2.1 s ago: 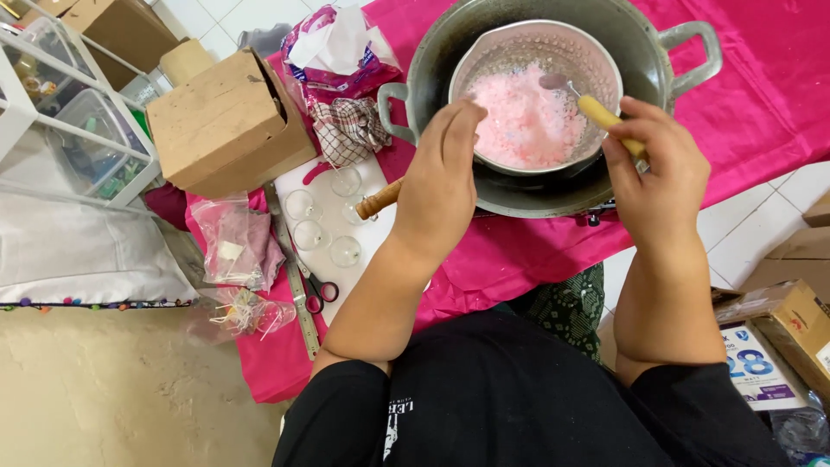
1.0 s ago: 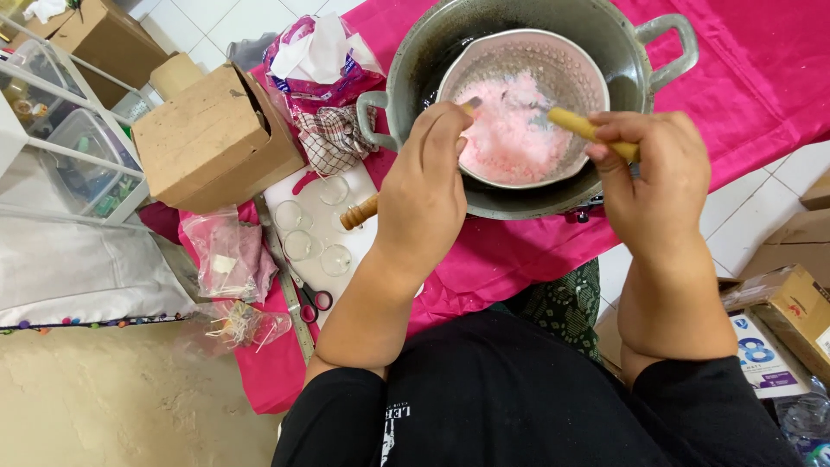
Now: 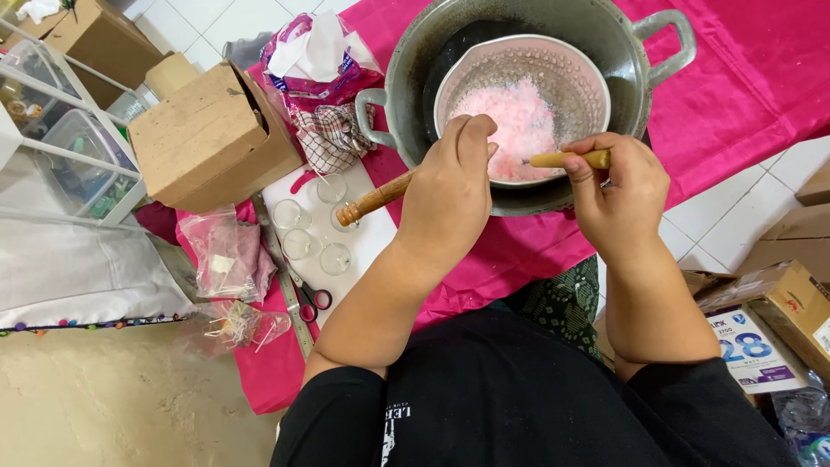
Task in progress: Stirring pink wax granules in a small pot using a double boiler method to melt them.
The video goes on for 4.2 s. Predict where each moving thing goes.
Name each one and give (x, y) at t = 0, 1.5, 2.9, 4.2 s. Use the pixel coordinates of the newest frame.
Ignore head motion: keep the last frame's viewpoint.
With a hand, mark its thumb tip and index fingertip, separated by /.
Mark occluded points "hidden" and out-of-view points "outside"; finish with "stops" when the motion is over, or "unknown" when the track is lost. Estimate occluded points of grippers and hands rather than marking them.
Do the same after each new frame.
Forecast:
yellow-handled metal spoon: (558, 160) (569, 116) (543, 174) (557, 119)
yellow-handled pointed spatula: hidden (455, 117) (451, 156) (460, 124)
small wooden-handled pot of pink wax: (521, 110) (523, 106) (520, 103) (499, 78)
left hand: (492, 140)/(488, 124) (438, 143)/(444, 114) (451, 168)/(427, 141) (463, 124)/(461, 107)
right hand: (565, 152)/(574, 150) (593, 136)/(595, 135) (583, 184)/(582, 185) (560, 113)/(571, 118)

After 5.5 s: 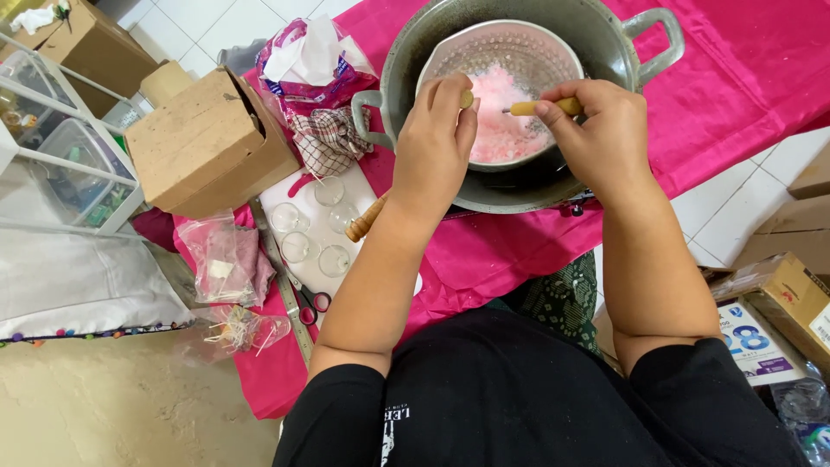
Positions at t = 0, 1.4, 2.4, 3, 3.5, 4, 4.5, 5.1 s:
yellow-handled metal spoon: (533, 109) (581, 102) (557, 145) (578, 100) (534, 138) (583, 99) (550, 132) (575, 144)
yellow-handled pointed spatula: (466, 100) (459, 136) (467, 125) (446, 137) (468, 135) (456, 142) (474, 130) (498, 160)
small wooden-handled pot of pink wax: (499, 95) (515, 107) (520, 110) (509, 95) (514, 102) (518, 104) (522, 109) (514, 99)
left hand: (472, 105)/(468, 87) (460, 139)/(469, 117) (480, 127)/(464, 103) (458, 133)/(449, 118) (480, 133)/(470, 120) (459, 144)/(459, 127) (481, 144)/(471, 122) (498, 186)/(488, 170)
right hand: (538, 103)/(545, 98) (608, 109)/(608, 104) (574, 122)/(578, 127) (581, 118)/(587, 120) (543, 135)/(552, 135) (596, 113)/(597, 113) (574, 127)/(577, 122) (594, 150)/(602, 151)

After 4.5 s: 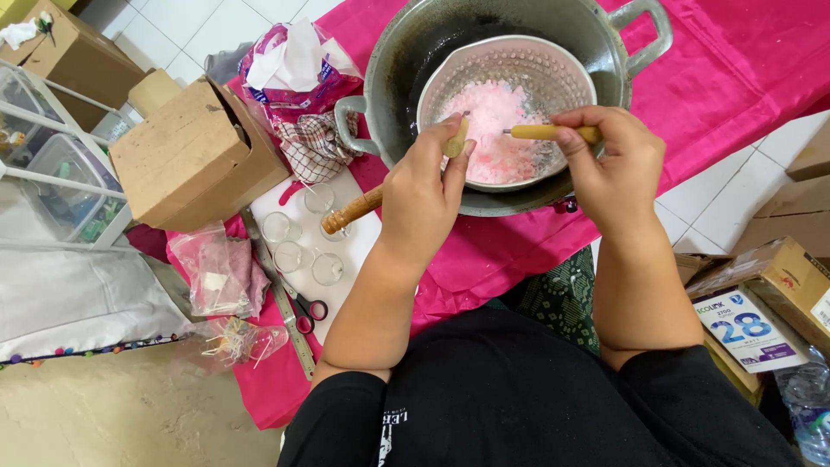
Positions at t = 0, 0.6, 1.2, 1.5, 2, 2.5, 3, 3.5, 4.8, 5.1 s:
yellow-handled metal spoon: (537, 132) (562, 145) (567, 141) (522, 174) (513, 146) (501, 66) (526, 113) (486, 160) (514, 67) (527, 111)
yellow-handled pointed spatula: (458, 135) (482, 166) (453, 148) (431, 153) (426, 143) (407, 139) (419, 139) (422, 134) stops
small wooden-handled pot of pink wax: (506, 112) (495, 104) (495, 104) (493, 99) (482, 89) (470, 83) (489, 101) (499, 103) (476, 70) (477, 70)
left hand: (466, 149)/(454, 127) (484, 192)/(473, 177) (456, 186)/(448, 174) (440, 173)/(437, 158) (428, 171)/(429, 156) (396, 174)/(410, 155) (392, 184)/(416, 147) (398, 177)/(417, 149) (390, 182)/(415, 145) (395, 182)/(414, 142)
right hand: (561, 126)/(563, 121) (581, 150)/(590, 150) (594, 158)/(602, 159) (551, 182)/(545, 182) (542, 156)/(538, 156) (511, 82)/(509, 65) (544, 138)/(537, 133) (504, 178)/(504, 167) (531, 84)/(525, 72) (528, 140)/(534, 112)

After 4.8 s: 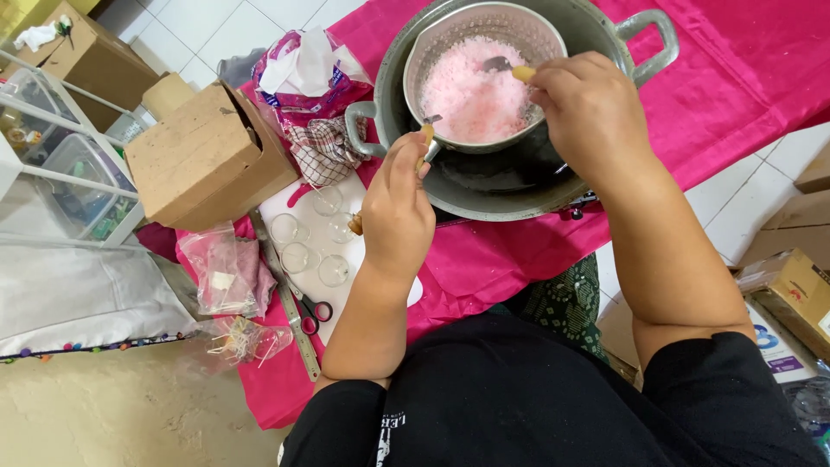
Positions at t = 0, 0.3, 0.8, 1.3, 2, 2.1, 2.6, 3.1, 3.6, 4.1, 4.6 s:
yellow-handled metal spoon: (523, 74) (535, 117) (552, 160) (573, 126) (549, 144) (551, 130) (577, 145) (577, 148) (549, 135) (558, 128) (553, 124)
yellow-handled pointed spatula: (427, 136) (427, 136) (434, 141) (453, 176) (454, 153) (448, 142) (473, 179) (462, 174) (451, 153) (441, 157) (448, 143)
small wooden-handled pot of pink wax: (485, 77) (486, 76) (505, 114) (505, 118) (508, 116) (507, 113) (503, 118) (505, 118) (503, 115) (497, 108) (502, 117)
left hand: (399, 185)/(425, 148) (404, 185)/(423, 146) (418, 170)/(432, 147) (460, 179)/(453, 164) (456, 174)/(447, 159) (450, 173)/(451, 161) (475, 175)/(477, 160) (479, 178)/(463, 163) (455, 166)/(446, 154) (461, 160)/(450, 149) (454, 171)/(439, 159)
right hand: (539, 91)/(533, 79) (536, 145)/(541, 118) (551, 189)/(566, 158) (568, 146)/(591, 127) (563, 163)/(576, 145) (563, 156)/(573, 138) (565, 138)/(589, 135) (589, 123)/(604, 129) (577, 127)/(589, 123) (569, 124)/(587, 122) (573, 133)/(587, 121)

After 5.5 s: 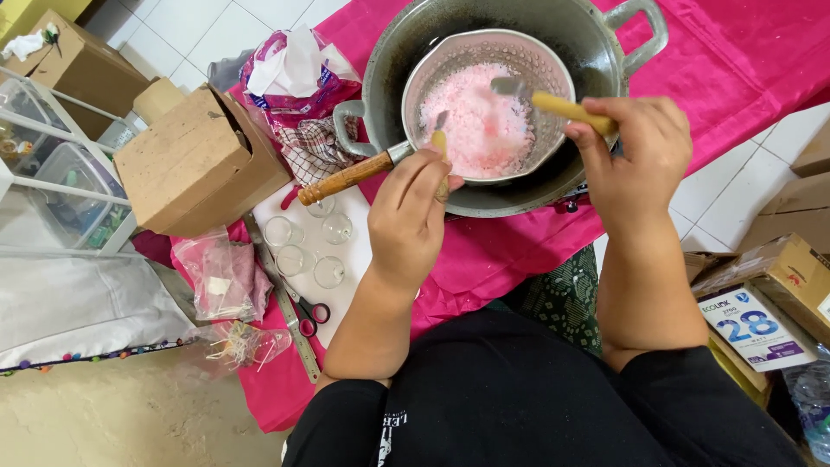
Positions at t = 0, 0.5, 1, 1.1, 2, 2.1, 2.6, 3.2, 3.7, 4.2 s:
yellow-handled metal spoon: (558, 106) (550, 92) (539, 124) (538, 127) (525, 108) (531, 111) (563, 113) (536, 129) stops
yellow-handled pointed spatula: (440, 147) (461, 182) (458, 165) (451, 158) (450, 163) (448, 159) (436, 177) (434, 140) (433, 155) (434, 138)
left hand: (445, 173)/(448, 167) (464, 199)/(457, 188) (456, 181)/(463, 181) (447, 181)/(453, 179) (446, 180)/(455, 177) (443, 179)/(451, 176) (437, 171)/(445, 165) (444, 160)/(431, 147) (450, 156)/(440, 143) (441, 165)/(433, 153)
right hand: (567, 118)/(590, 106) (560, 98)/(575, 81) (563, 119)/(568, 106) (564, 122)/(571, 109) (551, 108)/(555, 92) (560, 110)/(563, 94) (571, 110)/(590, 107) (555, 136)/(567, 125) (550, 127)/(563, 125) (560, 133)/(570, 123)

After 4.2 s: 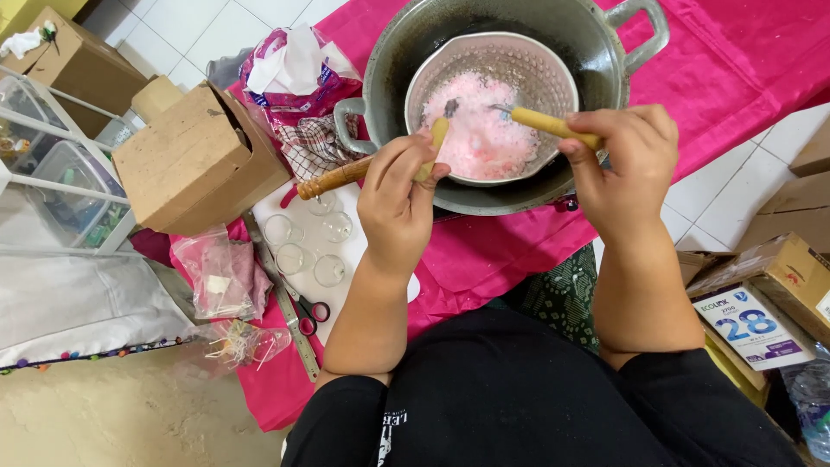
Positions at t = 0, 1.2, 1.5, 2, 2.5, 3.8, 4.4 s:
yellow-handled metal spoon: (539, 122) (552, 138) (545, 118) (549, 128) (551, 125) (549, 124) (562, 96)
yellow-handled pointed spatula: (436, 136) (447, 160) (437, 140) (453, 140) (464, 147) (446, 140) (436, 159)
small wooden-handled pot of pink wax: (492, 108) (495, 106) (490, 99) (483, 81) (483, 81) (483, 81) (493, 105)
left hand: (442, 164)/(434, 151) (461, 164)/(449, 154) (440, 158)/(429, 146) (451, 166)/(452, 158) (463, 177)/(459, 172) (453, 169)/(449, 163) (429, 181)/(427, 164)
right hand: (561, 132)/(571, 122) (574, 109)/(579, 111) (563, 119)/(579, 110) (572, 134)/(590, 123) (571, 139)/(593, 126) (557, 144)/(579, 127) (552, 111)/(580, 96)

